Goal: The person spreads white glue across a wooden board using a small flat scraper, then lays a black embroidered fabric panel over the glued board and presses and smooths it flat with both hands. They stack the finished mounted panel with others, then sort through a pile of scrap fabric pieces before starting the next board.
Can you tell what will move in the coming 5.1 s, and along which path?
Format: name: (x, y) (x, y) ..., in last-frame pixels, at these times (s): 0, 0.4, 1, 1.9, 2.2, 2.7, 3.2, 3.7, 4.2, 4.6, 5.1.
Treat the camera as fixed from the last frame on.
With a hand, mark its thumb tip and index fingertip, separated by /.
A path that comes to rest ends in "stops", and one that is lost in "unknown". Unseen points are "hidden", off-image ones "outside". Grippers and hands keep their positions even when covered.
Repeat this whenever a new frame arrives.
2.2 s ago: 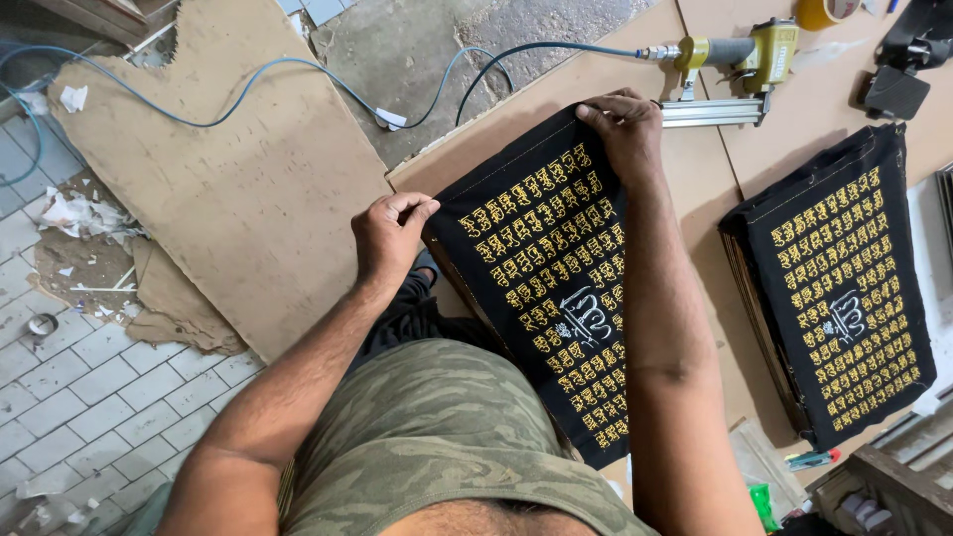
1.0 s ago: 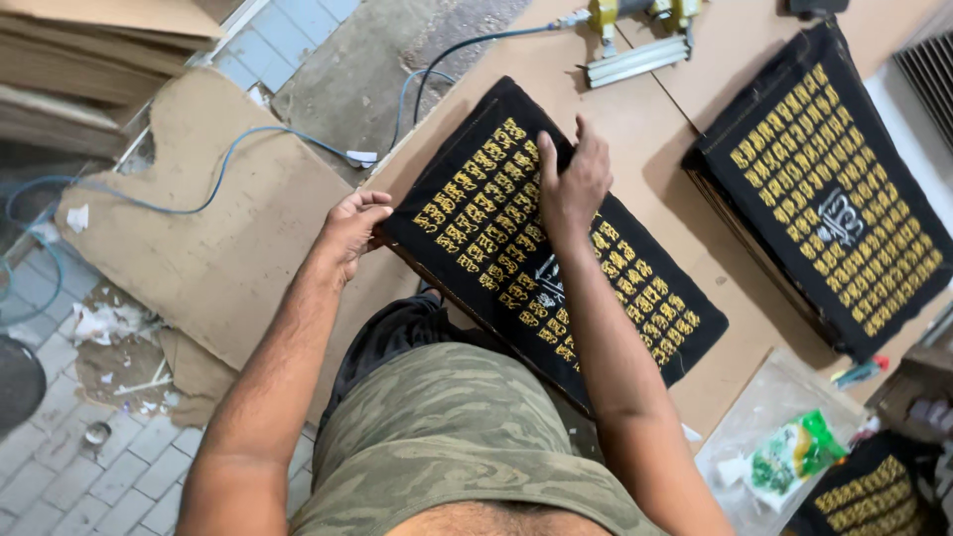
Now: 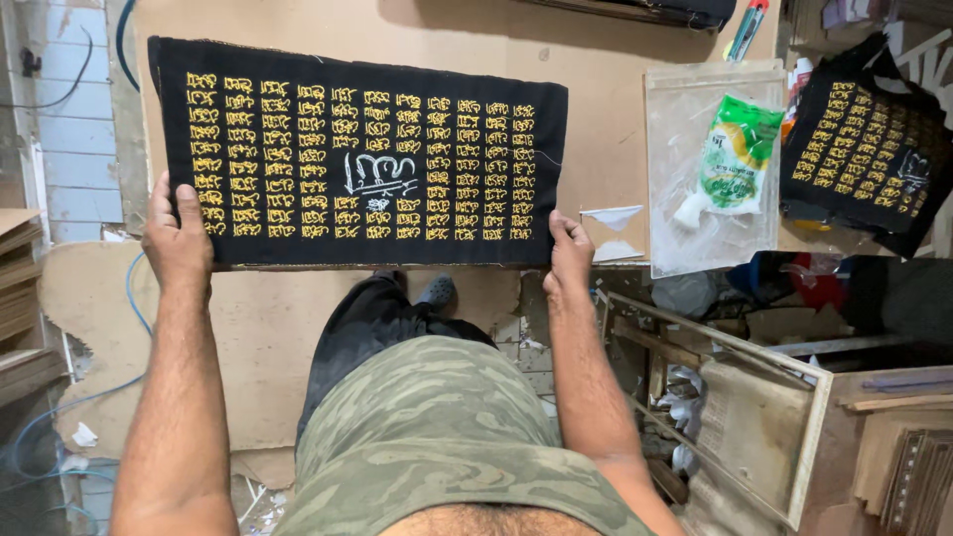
black embroidered fabric panel on board: (362, 161) (361, 152) (394, 159) (382, 158) (375, 164) (333, 124) (342, 137) stops
left hand: (186, 183)/(170, 166) (300, 113)/(253, 72) (572, 104)/(566, 92) (568, 110)/(565, 92) (570, 99)/(575, 65) (246, 70)/(186, 20) (240, 82)/(155, 18) (246, 81)/(162, 15) (226, 151)/(145, 89) (226, 154)/(139, 85) (230, 179)/(150, 113)
right hand: (557, 204)/(552, 208) (563, 221)/(551, 226) (541, 240)/(544, 245) (542, 240)/(538, 242) (544, 240)/(548, 241) (497, 134)/(537, 114) (450, 120)/(509, 68) (456, 116)/(513, 67) (462, 180)/(516, 128) (457, 179)/(514, 124) (462, 205)/(518, 153)

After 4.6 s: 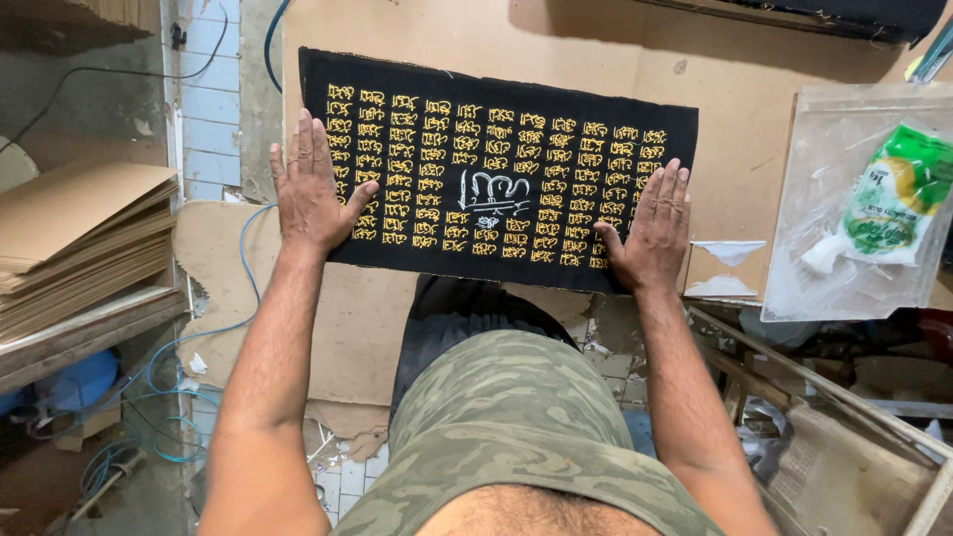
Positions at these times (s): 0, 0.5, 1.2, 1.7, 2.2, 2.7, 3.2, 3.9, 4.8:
black embroidered fabric panel on board: (491, 176) (492, 176) (491, 176) (477, 173) (472, 166) (469, 173) (469, 177) (490, 187) (549, 191)
left hand: (378, 186)/(312, 121) (379, 209)/(318, 147) (374, 213)/(310, 141) (380, 138)/(320, 58) (366, 126)/(310, 52) (364, 127)/(315, 58) (368, 129)/(317, 63) (544, 198)/(518, 137) (678, 242)/(682, 188)
right hand: (594, 224)/(664, 168) (593, 248)/(662, 198) (589, 252)/(661, 198) (588, 149)/(662, 98) (571, 130)/(651, 95) (444, 195)/(505, 129) (450, 219)/(520, 155) (701, 240)/(684, 258) (719, 234)/(695, 245)

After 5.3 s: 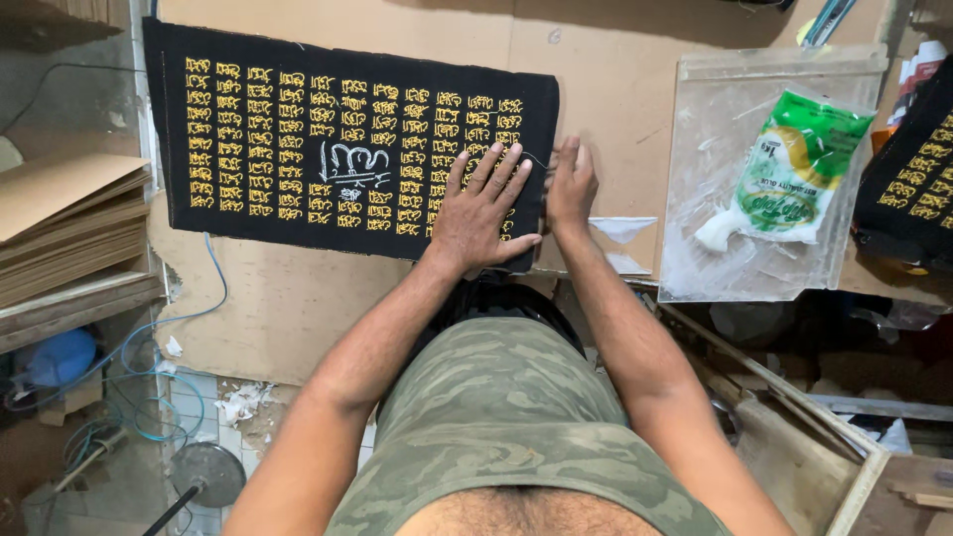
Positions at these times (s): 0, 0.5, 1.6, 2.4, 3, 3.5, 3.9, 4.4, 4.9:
black embroidered fabric panel on board: (351, 149) (353, 146) (346, 141) (313, 154) (275, 134) (235, 130) (206, 116) (210, 108) (226, 112)
left hand: (539, 239)/(524, 160) (543, 248)/(524, 160) (529, 266)/(532, 223) (490, 241)/(482, 181) (245, 171)/(203, 112) (57, 94)/(109, 107) outside/(57, 18) outside/(86, 11) outside/(89, 20)
right hand: (574, 126)/(552, 148) (564, 74)/(542, 99) (439, 158)/(487, 74) (490, 262)/(519, 208) (380, 200)/(440, 148) (307, 155)/(360, 110) (174, 128)/(214, 69) (166, 120)/(201, 59) (230, 76)/(293, 17)

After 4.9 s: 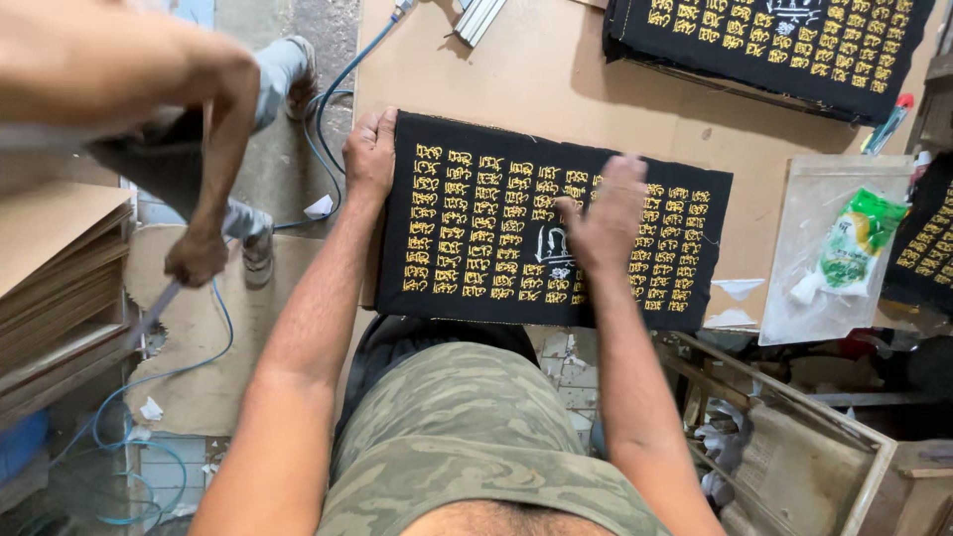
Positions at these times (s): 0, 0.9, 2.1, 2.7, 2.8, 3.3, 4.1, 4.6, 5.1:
black embroidered fabric panel on board: (551, 226) (557, 219) (483, 198) (480, 204) (478, 207) (474, 211) (471, 215) (473, 222) (586, 92)
left hand: (395, 89)/(390, 123) (383, 99)/(362, 83) (592, 365)/(580, 328) (613, 351)/(599, 349) (649, 365)/(633, 363) (705, 368)/(694, 369) (676, 342)/(666, 322) (581, 361)/(576, 349) (751, 278)/(734, 247)
right hand: (555, 193)/(623, 146) (415, 341)/(390, 315) (687, 373)/(738, 336) (722, 367)/(750, 327) (734, 330)/(761, 290) (718, 290)/(759, 233) (674, 384)/(714, 323) (723, 365)/(778, 339) (789, 329)/(784, 339)

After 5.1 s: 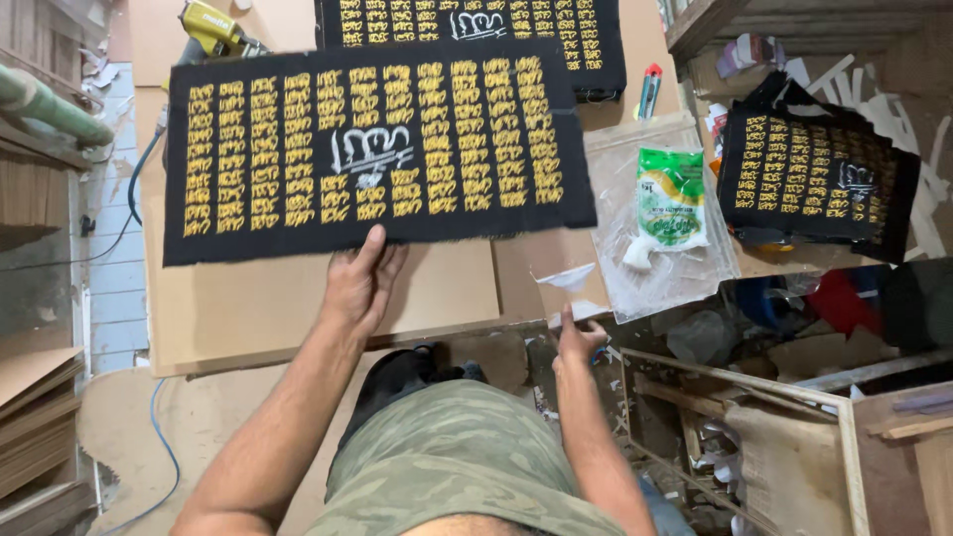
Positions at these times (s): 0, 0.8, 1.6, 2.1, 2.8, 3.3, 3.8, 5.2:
black embroidered fabric panel on board: (372, 149) (467, 26) (469, 36) (445, 84) stops
small flat glue scraper: (573, 295) (594, 361) (644, 366) (696, 302) (640, 282) (557, 321) (311, 302) (208, 354)
plain rectangular wooden board: (320, 290) (320, 290) (320, 290) (320, 290) (320, 290) (321, 266) (337, 260) (318, 265)
left hand: (377, 232)/(373, 213) (479, 37)/(480, 58) outside/(350, 21) (374, 133)/(354, 125) (297, 275)/(285, 273) (228, 243)/(215, 216) (175, 245)/(171, 201) (150, 249)/(140, 204)
right hand: (567, 291)/(587, 305) (594, 365)/(596, 366) (650, 379)/(648, 373) (684, 309)/(694, 301) (664, 302)/(655, 278) (570, 332)/(562, 321) (299, 337)/(284, 310) (169, 383)/(190, 367)

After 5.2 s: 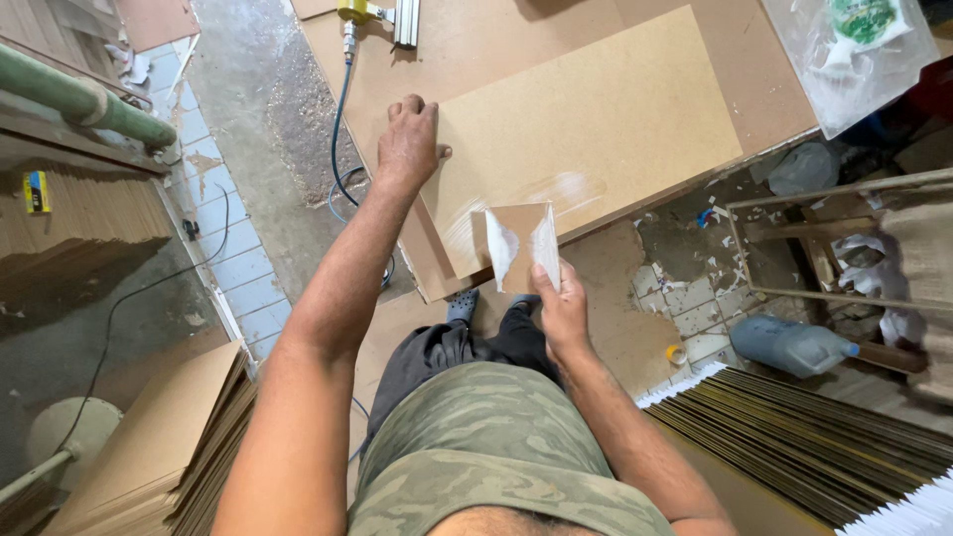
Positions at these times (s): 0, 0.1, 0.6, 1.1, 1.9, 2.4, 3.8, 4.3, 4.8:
small flat glue scraper: (521, 247) (516, 246) (548, 233) (695, 256) (646, 222) (630, 173) (757, 105) (748, 99) (684, 209)
plain rectangular wooden board: (573, 141) (575, 141) (603, 117) (545, 94) (547, 107) (531, 100) (581, 139) (568, 138) (571, 138)
left hand: (452, 152)/(436, 105) (452, 149)/(439, 104) (475, 105)/(446, 102) (505, 237)/(481, 239) (488, 212)/(490, 153) (486, 211)/(489, 153) (517, 261)/(493, 220) (511, 259)/(472, 222) (513, 261)/(468, 222)
right hand: (538, 265)/(536, 253) (533, 262)/(525, 252) (563, 260)/(558, 243) (692, 282)/(692, 266) (642, 254)/(648, 237) (628, 187)/(628, 185) (782, 115)/(770, 114) (772, 110)/(758, 109) (710, 218)/(697, 204)

